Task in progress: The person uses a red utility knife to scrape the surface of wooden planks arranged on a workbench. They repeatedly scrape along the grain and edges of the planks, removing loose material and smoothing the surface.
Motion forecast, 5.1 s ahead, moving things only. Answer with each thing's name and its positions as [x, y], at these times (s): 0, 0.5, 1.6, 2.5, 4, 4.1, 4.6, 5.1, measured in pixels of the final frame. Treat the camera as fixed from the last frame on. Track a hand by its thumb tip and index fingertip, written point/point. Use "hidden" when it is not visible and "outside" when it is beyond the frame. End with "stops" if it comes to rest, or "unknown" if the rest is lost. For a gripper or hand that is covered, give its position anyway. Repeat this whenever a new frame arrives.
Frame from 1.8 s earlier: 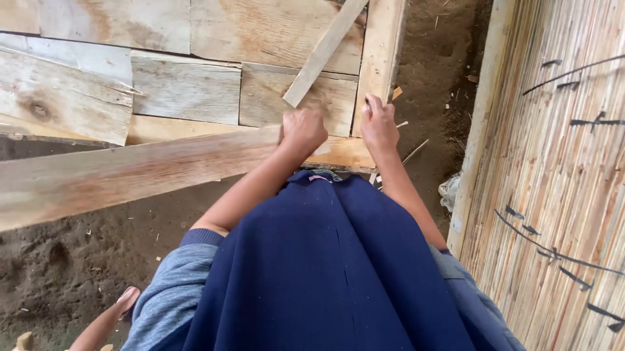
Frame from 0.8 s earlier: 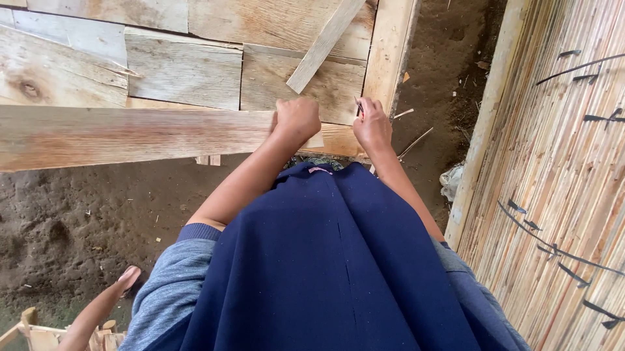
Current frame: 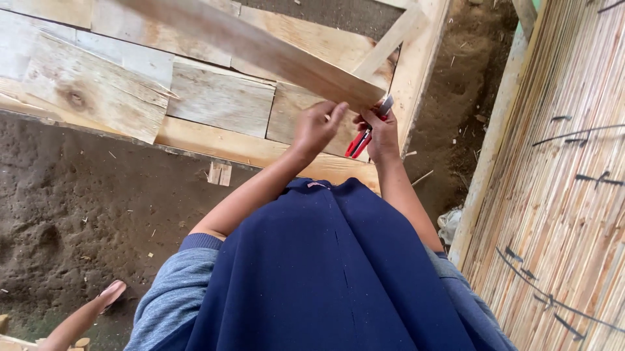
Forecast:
long reddish wood veneer plank: [249, 44] [281, 18] [312, 39] [284, 52] [288, 71] stops
narrow pale wooden strip: [383, 49] [383, 49] [383, 49] [408, 57] [352, 74] stops
red utility knife: [366, 132] [354, 95] [334, 99] [385, 84] [366, 125] stops
left hand: [346, 108]/[342, 111] [291, 65]/[280, 40] [289, 74]/[299, 21] [264, 82]/[273, 27] [342, 99]/[349, 69] [343, 98]/[349, 66] stops
right hand: [360, 109]/[369, 107] [337, 90]/[333, 78] [325, 80]/[330, 69] [376, 78]/[390, 76] [345, 117]/[357, 95] [343, 116]/[360, 92] stops

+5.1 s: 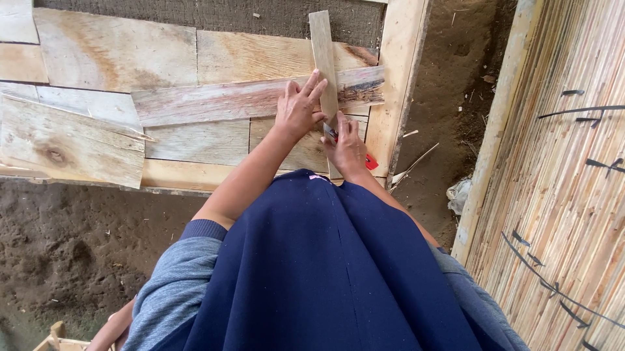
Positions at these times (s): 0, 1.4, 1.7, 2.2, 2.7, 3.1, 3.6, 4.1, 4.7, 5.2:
red utility knife: [349, 145] [351, 143] [352, 142] [353, 143] [350, 129] [361, 124] [353, 127] [373, 117] [346, 97] [350, 125]
right hand: [324, 140]/[339, 113] [330, 136]/[343, 118] [331, 136]/[344, 118] [332, 137]/[345, 119] [341, 135]/[350, 116] [351, 128]/[355, 115] [347, 128]/[347, 117] [362, 100]/[370, 87] [335, 97]/[348, 87] [336, 112]/[351, 101]

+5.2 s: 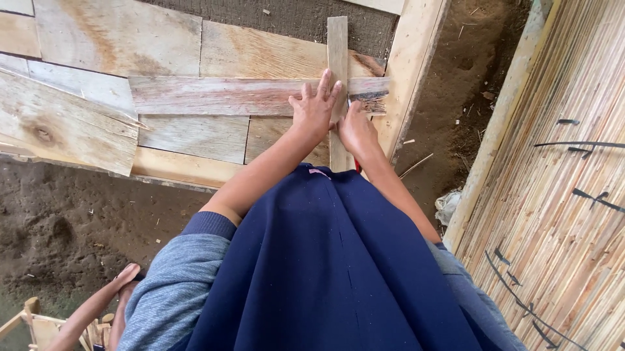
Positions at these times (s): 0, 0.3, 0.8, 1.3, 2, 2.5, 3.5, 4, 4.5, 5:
red utility knife: [353, 132] [352, 136] [357, 126] [350, 105] [351, 131] [356, 117] [353, 130] [351, 133] [358, 125] [351, 104]
right hand: [340, 118]/[356, 107] [339, 136]/[349, 132] [347, 126]/[357, 122] [342, 104]/[353, 99] [340, 136]/[350, 132] [348, 120]/[356, 117] [337, 120]/[351, 110] [339, 137]/[349, 133] [348, 130]/[358, 130] [341, 102]/[354, 91]

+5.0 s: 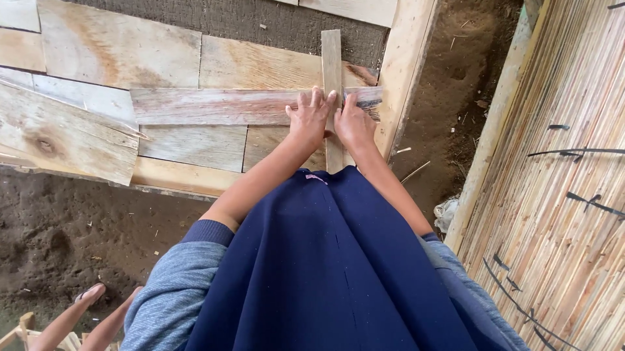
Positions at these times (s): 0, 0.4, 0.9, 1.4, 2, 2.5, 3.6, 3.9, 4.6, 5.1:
long reddish wood veneer plank: [256, 106] [256, 106] [254, 106] [257, 105] [257, 107] [251, 107] [248, 107] [247, 107] [238, 116] [224, 124]
narrow pale wooden strip: [333, 102] [333, 101] [333, 106] [335, 109] [334, 106] [335, 104] [336, 109] [336, 112] [370, 95] [369, 132]
red utility knife: [348, 112] [348, 118] [348, 139] [371, 131] [389, 114] [375, 106] [389, 121] [340, 142] [371, 134] [373, 145]
left hand: [327, 135]/[332, 94] [327, 136]/[333, 94] [327, 135]/[332, 94] [329, 135]/[334, 93] [329, 136]/[333, 95] [330, 136]/[334, 95] [328, 135]/[332, 91] [316, 124]/[315, 91] [314, 100]/[326, 95] [313, 95]/[321, 85]
right hand: [337, 111]/[350, 100] [336, 113]/[347, 104] [329, 135]/[346, 138] [364, 136]/[374, 131] [379, 98]/[392, 97] [359, 99]/[373, 87] [380, 122]/[393, 117] [325, 147]/[344, 140] [359, 131]/[367, 130] [359, 142]/[367, 143]

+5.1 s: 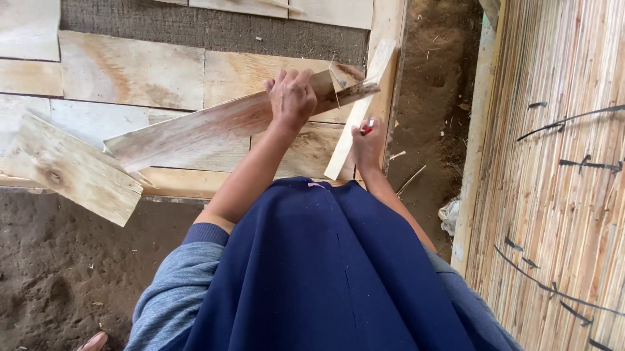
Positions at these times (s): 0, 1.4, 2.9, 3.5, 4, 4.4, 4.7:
long reddish wood veneer plank: [227, 121] [211, 148] [274, 72] [243, 92] [229, 91] [206, 63] [167, 35]
narrow pale wooden strip: [360, 109] [369, 92] stops
red utility knife: [366, 130] [353, 116] [337, 151] [328, 147] [324, 136] [329, 130] [299, 102]
small dark-streaked wood offcut: [355, 92] [337, 122] hidden [348, 116] stops
left hand: [306, 86]/[312, 77] [302, 124]/[302, 125] [312, 143]/[321, 136] [286, 119]/[285, 115] [281, 127]/[274, 116] [273, 103]/[266, 97] [255, 80]/[247, 74]
right hand: [353, 129]/[360, 129] [328, 120]/[336, 122] [347, 117]/[348, 106] [324, 142]/[310, 135] [328, 145]/[328, 129] [311, 115]/[318, 111] [281, 93]/[292, 82]

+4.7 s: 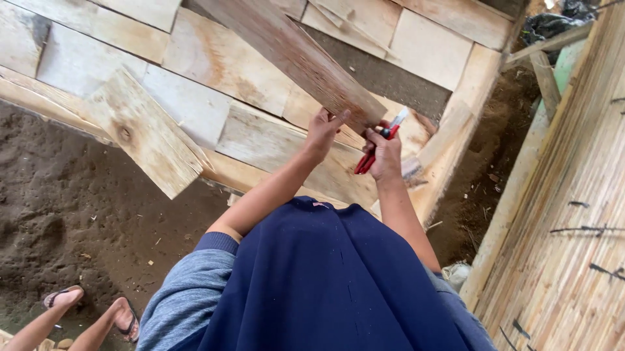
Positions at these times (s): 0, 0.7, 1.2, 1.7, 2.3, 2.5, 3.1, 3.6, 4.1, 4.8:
long reddish wood veneer plank: [288, 51] [286, 30] [287, 26] [287, 24] [286, 22] [286, 23] [284, 21] [275, 17] [269, 18] [269, 17]
red utility knife: [381, 142] [384, 81] [335, 63] [334, 53] [334, 46] [332, 46] [332, 53] [322, 49] [318, 50] [325, 49]
left hand: [350, 112]/[341, 103] [303, 59]/[294, 35] [300, 44]/[289, 19] [298, 41]/[289, 17] [298, 41]/[290, 17] [299, 43]/[290, 19] [298, 41]/[290, 19] [296, 41]/[287, 24] [296, 41]/[285, 20] [296, 39]/[285, 19]
right hand: [367, 130]/[380, 123] [371, 72]/[390, 68] [326, 66]/[333, 59] [319, 61]/[334, 28] [322, 60]/[329, 27] [321, 61]/[329, 28] [328, 62]/[331, 49] [320, 57]/[322, 44] [313, 59]/[318, 46] [321, 58]/[326, 46]

